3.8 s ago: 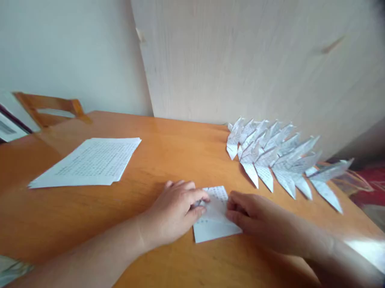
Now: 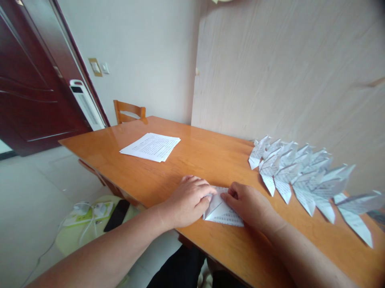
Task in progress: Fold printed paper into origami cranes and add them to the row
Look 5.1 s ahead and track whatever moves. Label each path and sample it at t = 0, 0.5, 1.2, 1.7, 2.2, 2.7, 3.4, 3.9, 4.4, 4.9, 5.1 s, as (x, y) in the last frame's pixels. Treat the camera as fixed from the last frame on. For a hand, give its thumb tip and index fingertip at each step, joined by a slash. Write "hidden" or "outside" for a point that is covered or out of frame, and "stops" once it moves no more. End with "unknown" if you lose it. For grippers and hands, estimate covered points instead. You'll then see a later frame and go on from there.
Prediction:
left hand: (210, 197)/(218, 198) (207, 214)/(217, 211) (204, 218)/(214, 212) (202, 219)/(212, 215) (199, 221)/(211, 215) (200, 223)/(211, 218) (198, 222)/(208, 220) (199, 223)/(207, 222) (198, 222)/(207, 221) (200, 223)/(207, 225) (204, 225)/(205, 227)

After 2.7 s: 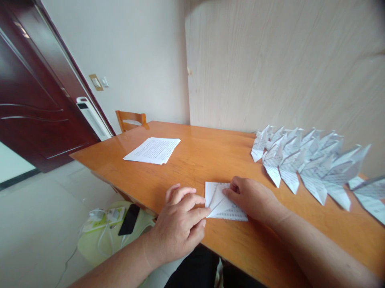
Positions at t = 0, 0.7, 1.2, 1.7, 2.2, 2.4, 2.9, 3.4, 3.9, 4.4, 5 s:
left hand: (202, 220)/(213, 215) (201, 220)/(210, 217) (201, 221)/(209, 219) (201, 220)/(209, 218) (202, 220)/(209, 222) (206, 222)/(208, 224) (215, 208)/(219, 201) (214, 209)/(222, 200) (215, 211)/(222, 202) (213, 213)/(219, 199) (215, 213)/(221, 186)

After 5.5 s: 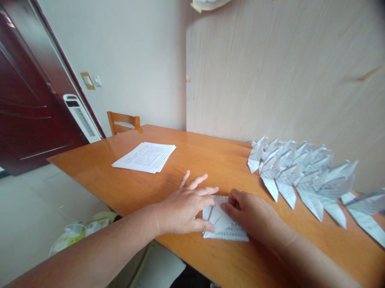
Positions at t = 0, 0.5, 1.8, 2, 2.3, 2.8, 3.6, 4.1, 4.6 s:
left hand: (215, 235)/(216, 211) (212, 233)/(212, 220) (203, 251)/(207, 243) (202, 257)/(205, 249) (205, 226)/(205, 230) (209, 229)/(213, 210) (211, 232)/(217, 200) (211, 230)/(218, 197) (213, 218)/(219, 202)

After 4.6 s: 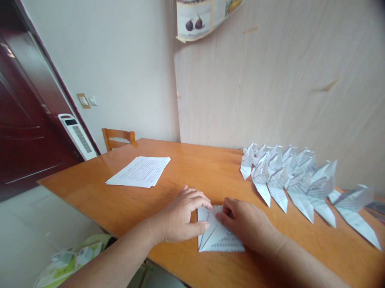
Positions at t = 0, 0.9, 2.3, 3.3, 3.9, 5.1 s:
partly folded printed paper: (218, 229) (221, 230) (221, 230) (223, 229) (211, 204) (221, 223)
left hand: (209, 230)/(214, 213) (209, 244)/(217, 236) (210, 240)/(216, 235) (210, 248)/(220, 217) (204, 207)/(209, 206) (201, 230)/(213, 219)
right hand: (223, 214)/(229, 219) (225, 212)/(230, 211) (240, 204)/(234, 196) (236, 206)/(232, 193) (239, 188)/(234, 195) (242, 227)/(233, 228)

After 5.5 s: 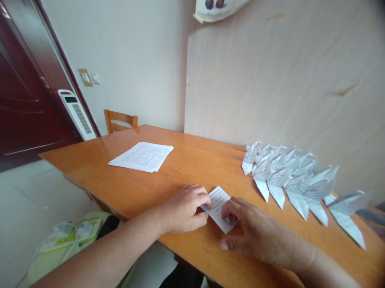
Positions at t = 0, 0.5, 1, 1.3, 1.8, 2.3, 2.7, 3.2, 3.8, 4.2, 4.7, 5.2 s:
left hand: (204, 216)/(211, 212) (200, 205)/(208, 204) (203, 196)/(205, 205) (201, 194)/(203, 204) (195, 205)/(199, 206) (191, 200)/(195, 207) (193, 200)/(197, 206) (202, 204)/(197, 204) (205, 206)/(197, 204) (204, 207)/(197, 204) (204, 207)/(197, 204) (198, 195)/(196, 206)
right hand: (227, 240)/(229, 227) (229, 209)/(233, 217) (231, 208)/(232, 215) (229, 208)/(232, 215) (229, 211)/(231, 217) (230, 212)/(231, 219) (230, 212)/(231, 218) (231, 213)/(232, 219) (232, 213)/(232, 218) (231, 215)/(232, 220) stops

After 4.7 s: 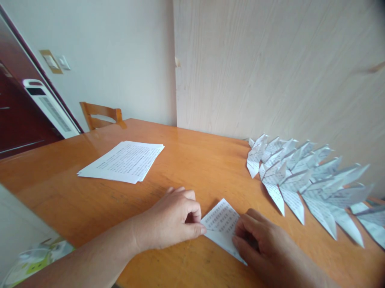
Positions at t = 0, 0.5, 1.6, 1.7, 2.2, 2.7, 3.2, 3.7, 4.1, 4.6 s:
partly folded printed paper: (223, 226) (222, 227) (223, 227) (223, 227) (228, 226) (228, 227) (231, 228) (232, 228) (230, 226) (229, 225)
left hand: (204, 231)/(194, 228) (196, 214)/(194, 230) (202, 225)/(193, 226) (201, 226)/(193, 225) (217, 252)/(232, 253) (216, 251)/(232, 251) (216, 251)/(234, 253) (218, 253)/(233, 256) (221, 255)/(238, 256) (221, 255)/(238, 256)
right hand: (239, 238)/(241, 247) (237, 239)/(240, 249) (240, 237)/(242, 244) (240, 236)/(241, 245) (239, 237)/(241, 243) (246, 236)/(241, 237) (250, 228)/(242, 223) (249, 229)/(241, 223) (245, 247)/(251, 245) (245, 250)/(250, 245)

